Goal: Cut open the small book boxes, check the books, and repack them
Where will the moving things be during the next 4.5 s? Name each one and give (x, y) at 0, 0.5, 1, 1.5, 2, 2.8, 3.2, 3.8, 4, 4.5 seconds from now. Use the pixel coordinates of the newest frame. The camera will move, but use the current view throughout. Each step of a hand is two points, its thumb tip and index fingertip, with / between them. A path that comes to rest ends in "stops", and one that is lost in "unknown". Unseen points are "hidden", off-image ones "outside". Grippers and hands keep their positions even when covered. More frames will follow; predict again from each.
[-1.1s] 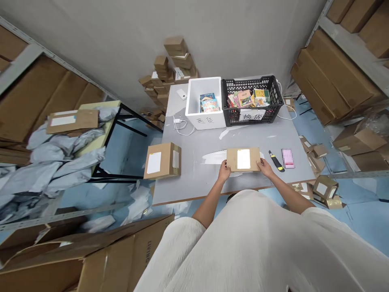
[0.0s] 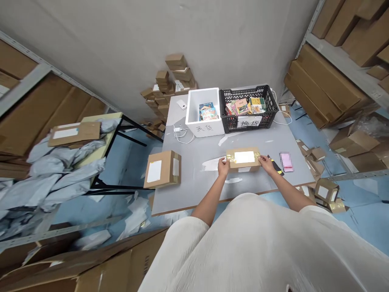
small taped cardboard box: (244, 159) (244, 160) (230, 158) (222, 157) (242, 154) (223, 155) (227, 158) (239, 159) stops
left hand: (228, 158)/(225, 157) (228, 161)/(225, 158) (233, 158)/(229, 151) (212, 161)/(208, 155) (232, 158)/(233, 152) (211, 164)/(213, 157) (216, 168)/(217, 162) (232, 167)/(234, 161) stops
right hand: (258, 156)/(258, 156) (258, 158)/(258, 158) (241, 156)/(240, 153) (230, 160)/(234, 149) (251, 156)/(253, 150) (232, 161)/(233, 158) (239, 162)/(238, 158) (256, 163)/(253, 161) (267, 165)/(263, 163) (274, 169)/(273, 165)

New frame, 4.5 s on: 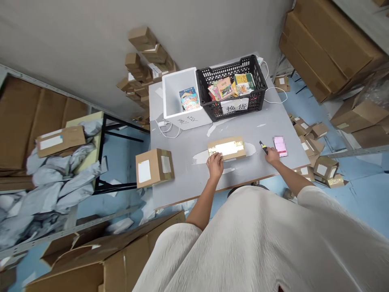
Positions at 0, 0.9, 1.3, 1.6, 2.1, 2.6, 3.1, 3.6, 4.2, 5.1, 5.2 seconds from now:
black and yellow utility knife: (266, 150) (254, 139) (227, 149) (225, 149) (224, 148) (225, 148) (236, 144) (249, 142) (257, 141) stops
left hand: (220, 160)/(222, 153) (221, 160)/(224, 154) (221, 164)/(224, 155) (220, 164)/(224, 156) (220, 164)/(224, 156) (221, 164)/(224, 155) (221, 165)/(223, 154) (222, 164)/(223, 154) (223, 161)/(223, 152) (237, 157)/(237, 147) (237, 158)/(237, 147)
right hand: (267, 155)/(266, 151) (252, 139)/(250, 137) (228, 152)/(224, 148) (225, 151)/(222, 149) (224, 150)/(222, 149) (225, 149)/(224, 148) (239, 146)/(237, 146) (253, 145)/(249, 144) (260, 143)/(256, 144) (260, 147)/(258, 145) (259, 146)/(256, 145)

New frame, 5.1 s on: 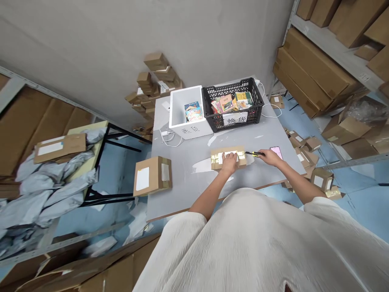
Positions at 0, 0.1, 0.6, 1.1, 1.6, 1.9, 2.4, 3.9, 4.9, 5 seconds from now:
black and yellow utility knife: (257, 153) (256, 153) (246, 152) (252, 158) (255, 159) (253, 156) (252, 159) (237, 151) (244, 157) (243, 159)
left hand: (237, 166)/(237, 156) (237, 167)/(237, 155) (233, 169)/(233, 157) (234, 169)/(233, 158) (234, 165)/(233, 154) (230, 157)/(232, 148) (231, 157)/(233, 146) (222, 163)/(222, 158) (230, 166)/(232, 153) (232, 167)/(233, 155)
right hand: (259, 155)/(257, 154) (258, 155)/(255, 154) (249, 151)/(247, 152) (250, 160)/(253, 162) (252, 160)/(255, 163) (253, 157)/(251, 157) (251, 162)/(247, 156) (237, 154)/(238, 152) (240, 155)/(242, 157) (240, 157)/(242, 159)

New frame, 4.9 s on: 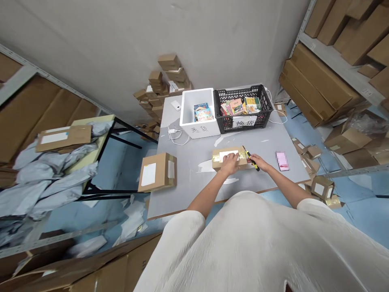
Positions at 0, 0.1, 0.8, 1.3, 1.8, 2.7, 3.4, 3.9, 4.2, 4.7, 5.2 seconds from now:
black and yellow utility knife: (251, 158) (251, 160) (250, 155) (256, 162) (260, 162) (257, 162) (263, 156) (264, 160) stops
left hand: (237, 167)/(239, 155) (238, 168)/(240, 157) (238, 170)/(240, 159) (238, 170)/(240, 160) (238, 162)/(239, 151) (235, 161)/(237, 150) (236, 159)/(236, 152) (236, 171)/(234, 158) (235, 169)/(233, 157) (230, 164)/(229, 156) (219, 167)/(210, 155)
right hand: (248, 156)/(249, 158) (248, 158)/(249, 160) (252, 157)/(252, 157) (252, 164)/(256, 164) (256, 161)/(260, 164) (255, 164)/(252, 161) (263, 160)/(263, 156) (262, 164)/(265, 162) (263, 164)/(266, 162) (250, 156)/(249, 154) (246, 153)/(246, 146)

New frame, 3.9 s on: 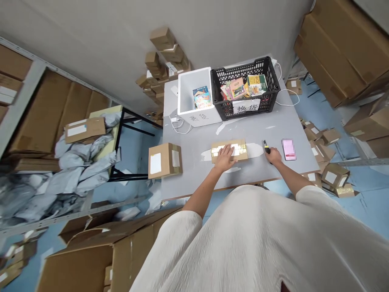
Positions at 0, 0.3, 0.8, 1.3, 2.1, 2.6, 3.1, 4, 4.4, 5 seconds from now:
left hand: (236, 161)/(234, 148) (236, 159)/(234, 147) (230, 154)/(229, 146) (219, 157)/(210, 145) (219, 161)/(221, 160) (221, 166)/(226, 156) (221, 161)/(216, 144) (222, 163)/(216, 142) stops
right hand: (266, 153)/(269, 151) (267, 153)/(270, 150) (252, 146)/(251, 143) (246, 142)/(247, 135) (241, 143)/(242, 137) (237, 150)/(240, 136) (247, 146)/(246, 135) (226, 154)/(222, 153) (225, 162)/(224, 157) (229, 159)/(225, 157)

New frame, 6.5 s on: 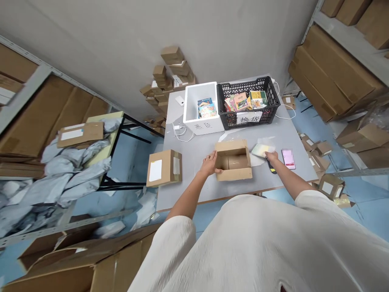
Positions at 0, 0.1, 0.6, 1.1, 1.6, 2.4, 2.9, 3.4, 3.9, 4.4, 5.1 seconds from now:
small taped cardboard box: (233, 161) (232, 161) (233, 159) (235, 158) (235, 154) (209, 146) (203, 147) stops
small book in clear plastic bag: (262, 150) (261, 152) (264, 151) (264, 152) (264, 152) (264, 152) (264, 152) (262, 151) (262, 151) (260, 155) (257, 161)
left hand: (223, 171)/(219, 151) (223, 171)/(219, 151) (223, 170)/(218, 151) (224, 178)/(218, 157) (220, 164)/(216, 153) (195, 158)/(189, 150) (201, 157)/(194, 146) (240, 162)/(241, 152) (250, 167)/(251, 159) (246, 172)/(246, 166) (239, 172)/(240, 165)
right hand: (263, 152)/(266, 150) (262, 154)/(265, 153) (255, 157)/(253, 154) (250, 158)/(247, 156) (251, 154)/(248, 155) (219, 153)/(221, 142) (234, 153)/(233, 148) (265, 158)/(264, 154) (265, 156)/(265, 152) (262, 157)/(262, 154) (247, 163)/(248, 162)

